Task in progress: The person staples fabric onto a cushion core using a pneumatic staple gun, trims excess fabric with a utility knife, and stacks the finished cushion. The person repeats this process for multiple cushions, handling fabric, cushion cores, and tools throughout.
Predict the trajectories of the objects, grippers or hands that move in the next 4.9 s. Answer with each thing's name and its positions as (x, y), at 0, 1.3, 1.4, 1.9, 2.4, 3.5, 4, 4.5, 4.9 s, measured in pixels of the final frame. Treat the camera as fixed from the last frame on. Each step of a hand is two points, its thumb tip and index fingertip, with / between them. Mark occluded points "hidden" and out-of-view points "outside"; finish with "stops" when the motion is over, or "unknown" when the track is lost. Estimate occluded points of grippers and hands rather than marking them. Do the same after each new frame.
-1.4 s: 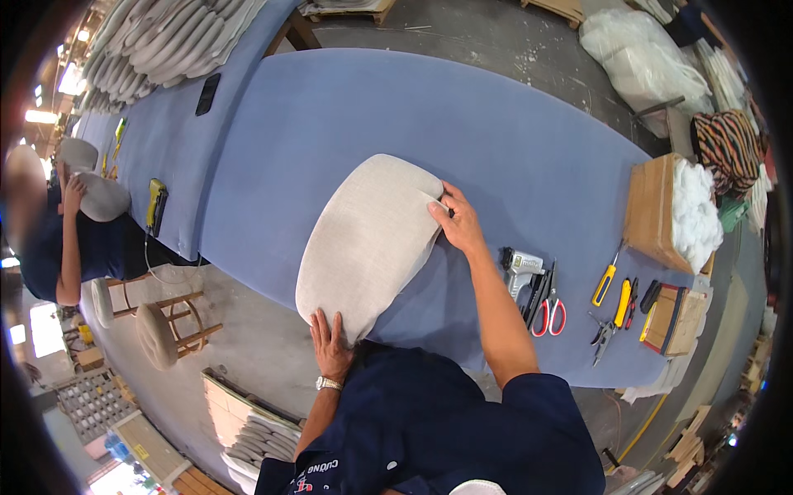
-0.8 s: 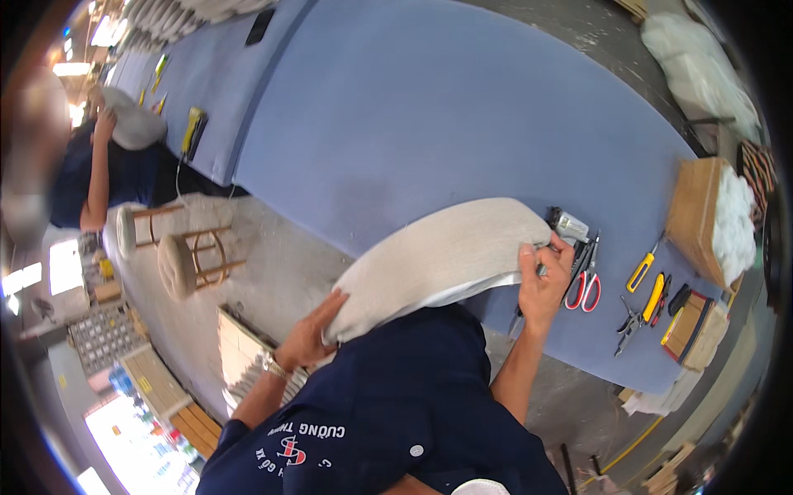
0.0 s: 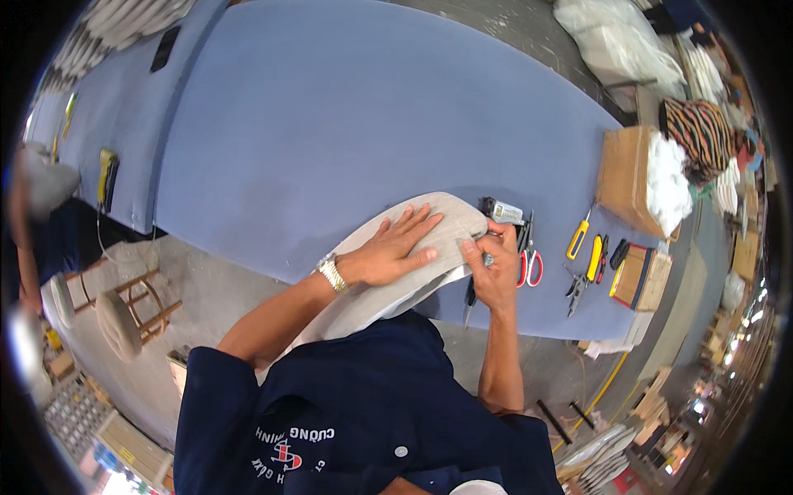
grey fabric-covered cushion: (378, 270) (392, 257) (387, 259) (392, 254) (380, 249) stops
silver pneumatic staple gun: (502, 217) (502, 217) (502, 217) (502, 217) (507, 236) (492, 277) (487, 275) (481, 275) (482, 284)
left hand: (435, 255)/(436, 215) (431, 245)/(437, 197) (440, 237)/(435, 195) (446, 246)/(441, 202) (451, 247)/(446, 202) (432, 260)/(453, 206) (437, 267)/(451, 207) (434, 250)/(431, 202) (425, 258)/(428, 207)
right hand: (463, 246)/(472, 251) (444, 238)/(442, 240) (444, 236)/(441, 239) (454, 246)/(454, 238) (493, 245)/(524, 222) (468, 291)/(482, 254) (463, 287)/(480, 250) (457, 280)/(476, 247) (458, 293)/(474, 258)

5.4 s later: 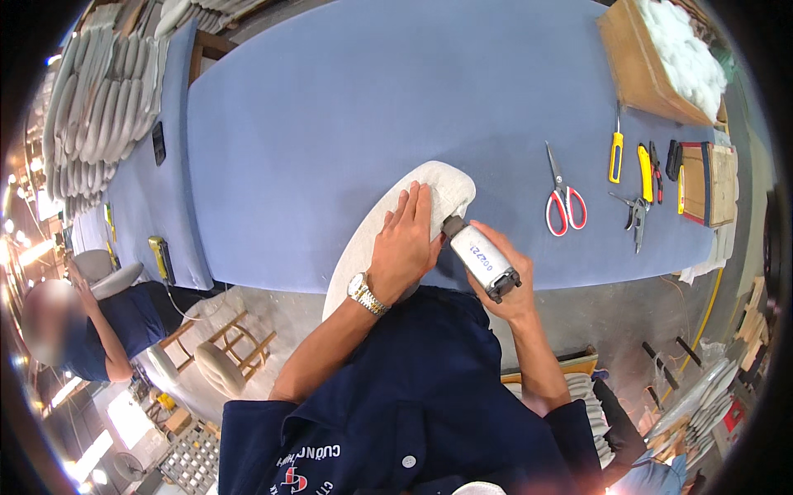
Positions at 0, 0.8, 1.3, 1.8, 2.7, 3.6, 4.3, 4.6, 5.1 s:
grey fabric-covered cushion: (387, 241) (383, 257) (388, 248) (388, 246) (386, 243) (388, 258) (391, 248) (390, 246) (387, 242)
silver pneumatic staple gun: (481, 257) (472, 253) (474, 258) (473, 268) (464, 273) (455, 273) (456, 286) (452, 281) (446, 282)
left hand: (433, 238)/(422, 183) (420, 216)/(417, 171) (429, 243)/(411, 192) (427, 250)/(409, 200) (418, 249)/(410, 196) (399, 236)/(392, 198) (411, 271)/(389, 221) (410, 265)/(389, 215) (404, 263)/(388, 211)
right hand: (471, 268)/(474, 224) (461, 265)/(465, 222) (463, 268)/(469, 224) (463, 279)/(465, 234) (452, 283)/(457, 239) (444, 279)/(447, 238) (448, 292)/(448, 249) (445, 288)/(447, 245) (441, 288)/(440, 247)

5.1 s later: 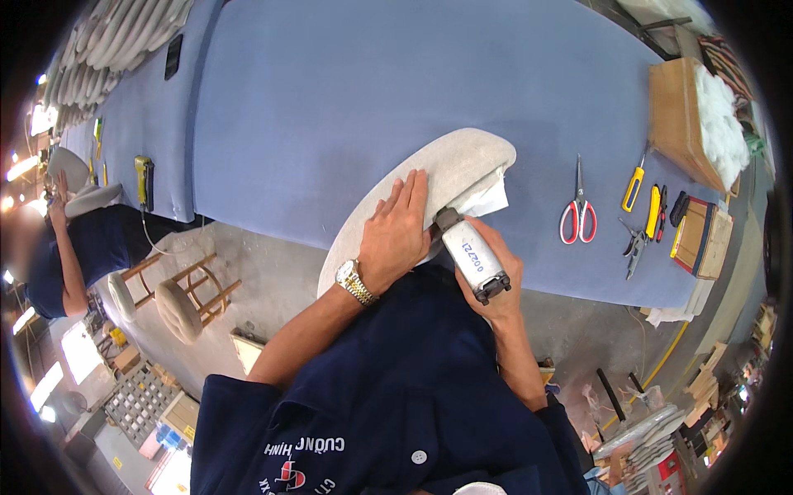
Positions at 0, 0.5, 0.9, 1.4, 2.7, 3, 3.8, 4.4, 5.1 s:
grey fabric-covered cushion: (409, 204) (410, 208) (401, 215) (411, 203) (408, 205) (410, 206) (398, 205) (384, 183) (368, 179)
silver pneumatic staple gun: (473, 256) (469, 260) (464, 247) (464, 251) (461, 262) (459, 272) (489, 257) (487, 248) (482, 211)
left hand: (420, 229)/(419, 171) (415, 228)/(419, 172) (398, 194)/(402, 170) (419, 231)/(402, 178) (416, 238)/(400, 182) (411, 239)/(402, 183) (403, 207)/(383, 164) (385, 186)/(370, 148) (367, 184)/(349, 145)
right hand: (459, 263)/(469, 220) (454, 265)/(462, 224) (451, 261)/(459, 216) (450, 256)/(461, 216) (446, 272)/(453, 229) (447, 277)/(450, 236) (472, 268)/(491, 234) (485, 259)/(511, 226) (465, 213)/(466, 178)

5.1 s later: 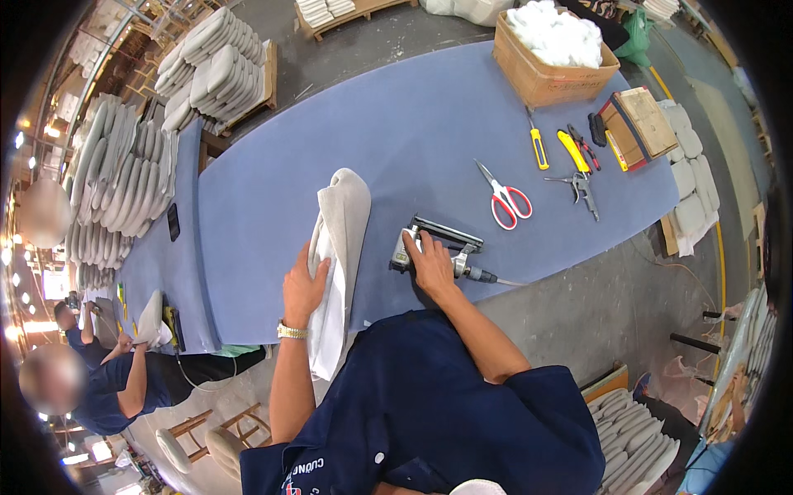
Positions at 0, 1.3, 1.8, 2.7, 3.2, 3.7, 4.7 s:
grey fabric-covered cushion: (336, 266) (307, 223) stops
silver pneumatic staple gun: (434, 250) (392, 288) (510, 373) (639, 421) (703, 329) (714, 280) (706, 294)
wooden box lid: (647, 121) (647, 121) (647, 121) (647, 121) (647, 121) (648, 123) (623, 109)
left hand: (327, 262)/(307, 241) (380, 309)/(380, 283) (476, 369)/(490, 335) (625, 381)/(643, 361) (633, 131)/(626, 132) (637, 139)/(621, 137) (613, 130)/(619, 119)
right hand: (423, 260)/(405, 231) (386, 305)/(397, 274) (518, 382)/(534, 352) (649, 448)/(662, 421) (720, 354)/(722, 330) (736, 297)/(730, 278) (723, 323)/(724, 290)

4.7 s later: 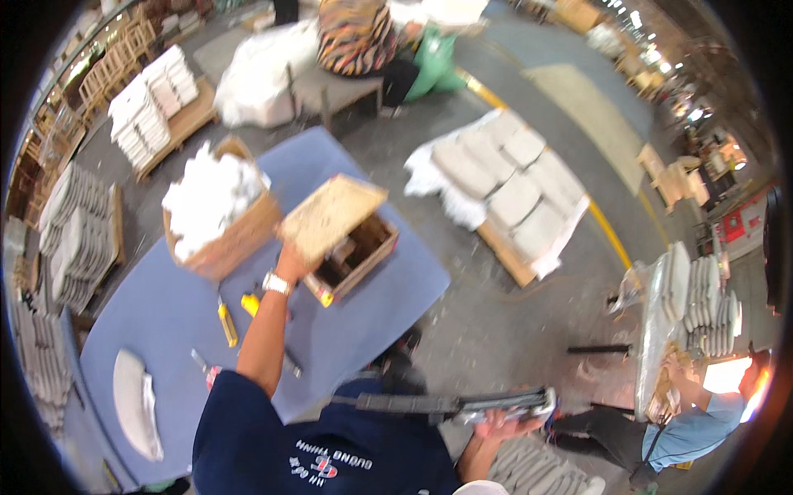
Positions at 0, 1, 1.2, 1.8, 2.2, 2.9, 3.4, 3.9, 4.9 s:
silver pneumatic staple gun: (493, 406) (492, 368) (489, 358) (477, 358) (460, 370) (479, 393) (492, 426) (456, 483) outside
wooden box lid: (332, 217) (347, 219) (339, 217) (337, 233) stops
strip of staples: hidden hidden hidden (310, 305) (277, 292) (468, 399) (497, 467) outside hidden
left hand: (324, 250)/(328, 232) (340, 266)/(343, 250) (340, 267)/(340, 260) (324, 310)/(320, 300) (276, 281)/(270, 269) (441, 391)/(453, 378) (473, 474)/(487, 462) outside outside
right hand: (543, 425)/(531, 391) (521, 394)/(514, 369) (517, 384)/(508, 361) (505, 379)/(493, 360) (508, 377)/(495, 354) (530, 410)/(516, 384) (530, 440)/(505, 431) (495, 486)/(466, 481) outside

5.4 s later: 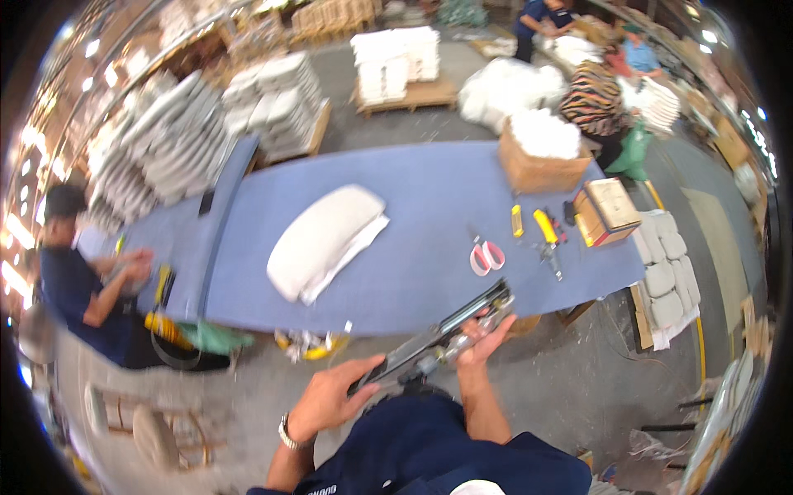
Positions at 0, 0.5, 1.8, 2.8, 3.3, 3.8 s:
grey fabric-covered cushion: (326, 243) (326, 243) (346, 250) (352, 258) (348, 283) (354, 275)
silver pneumatic staple gun: (449, 332) (470, 296) (405, 260) stops
left hand: (382, 390)/(384, 358) (441, 304)/(444, 277) (288, 273)/(300, 278) (304, 300)/(317, 303) (329, 250)/(337, 252) (348, 255)/(343, 245)
right hand: (517, 318)/(487, 305) (497, 301)/(472, 285) (363, 265)/(365, 263) (362, 228)/(365, 243) (341, 255)/(341, 270) (354, 252)/(351, 267)

